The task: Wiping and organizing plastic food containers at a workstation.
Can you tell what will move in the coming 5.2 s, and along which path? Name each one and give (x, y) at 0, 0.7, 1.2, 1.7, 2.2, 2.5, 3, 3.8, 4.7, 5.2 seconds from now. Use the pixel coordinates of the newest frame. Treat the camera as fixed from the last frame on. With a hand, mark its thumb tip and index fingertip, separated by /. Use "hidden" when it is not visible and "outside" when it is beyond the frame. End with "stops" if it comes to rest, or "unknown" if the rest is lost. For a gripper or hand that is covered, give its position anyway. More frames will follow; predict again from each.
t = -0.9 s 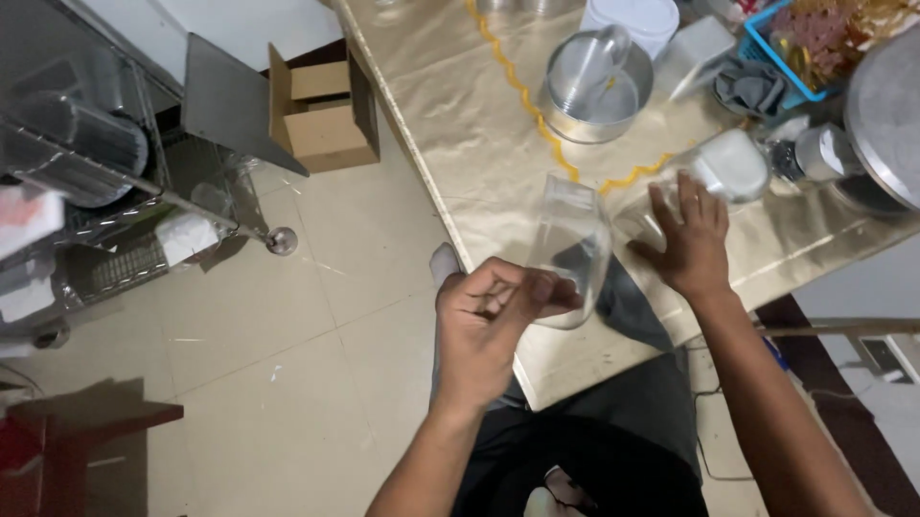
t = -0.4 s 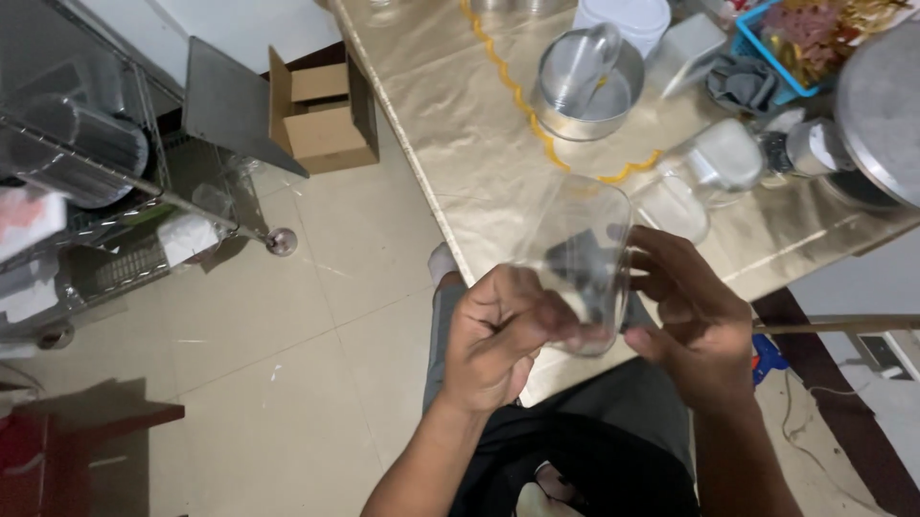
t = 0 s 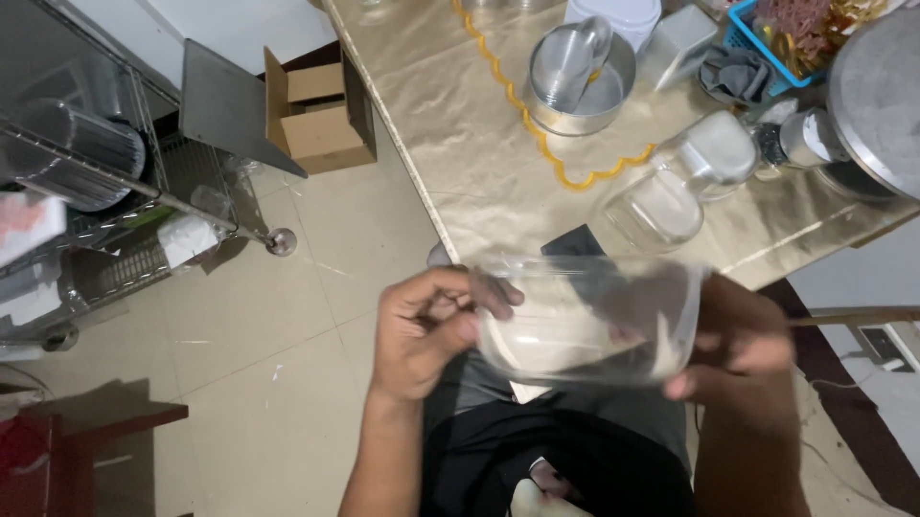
clear plastic container: (589, 320) (539, 323) (542, 329) (555, 324) (538, 349) (526, 348) (413, 294) (434, 309) (571, 292) (539, 246)
clear plastic container: hidden hidden hidden hidden hidden hidden (547, 265) (471, 88) stops
dark gray cloth: (578, 251) (578, 251) (578, 251) (578, 251) (578, 251) (578, 251) (578, 251) (544, 252) (607, 359) (705, 457)
left hand: (481, 319)/(490, 289) (567, 349)/(517, 215) (574, 355)/(532, 227) (579, 346)/(547, 238) (555, 347)/(543, 276) (535, 341)/(530, 281) (400, 316)/(393, 263) (341, 300)/(397, 229) (591, 307)/(581, 247) (519, 156)/(509, 90)
right hand: (656, 382)/(646, 293) (626, 364)/(614, 348) (621, 387)/(614, 381) (611, 374)/(602, 363) (562, 372)/(555, 371) (547, 369)/(539, 370) (548, 307)/(543, 314) (578, 305)/(583, 267) (601, 409)/(602, 365) (721, 455)/(715, 463)

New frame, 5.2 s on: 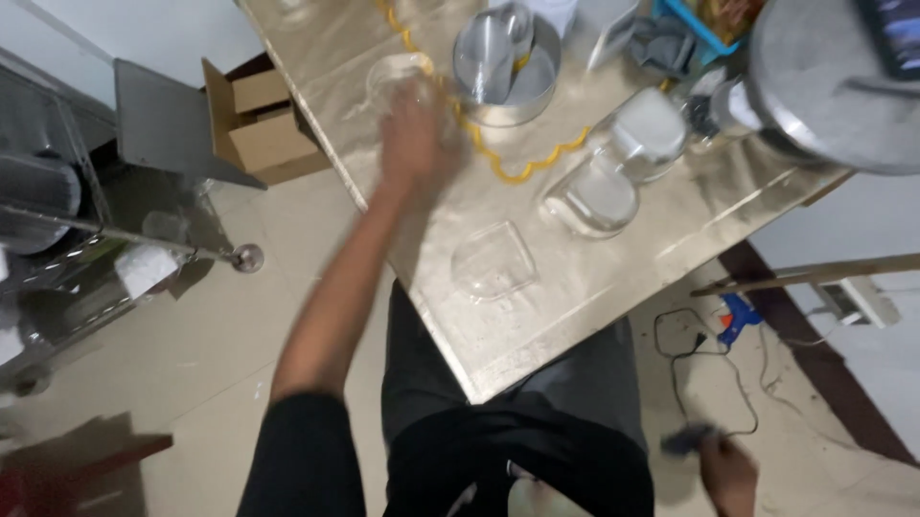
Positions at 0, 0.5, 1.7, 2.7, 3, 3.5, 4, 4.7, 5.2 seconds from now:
clear plastic container: (398, 83) (409, 115) (518, 276) (618, 185) (661, 196) (628, 287) (567, 312) (646, 251) outside
clear rounded plastic container: (592, 198) (592, 198) (592, 198) (592, 198) (646, 199) (609, 287) (567, 315) (621, 254) (840, 328)
dark gray cloth: (690, 439) hidden (606, 350) (668, 427) (722, 442) (649, 387) (602, 421) (705, 390) hidden
left hand: (465, 158)/(445, 90) (422, 145)/(392, 75) (539, 312)/(516, 203) (633, 238)/(614, 144) (649, 241)/(631, 146) (612, 360)/(602, 224) (561, 379)/(550, 236) (617, 278)/(589, 199) (838, 327)/(770, 209)

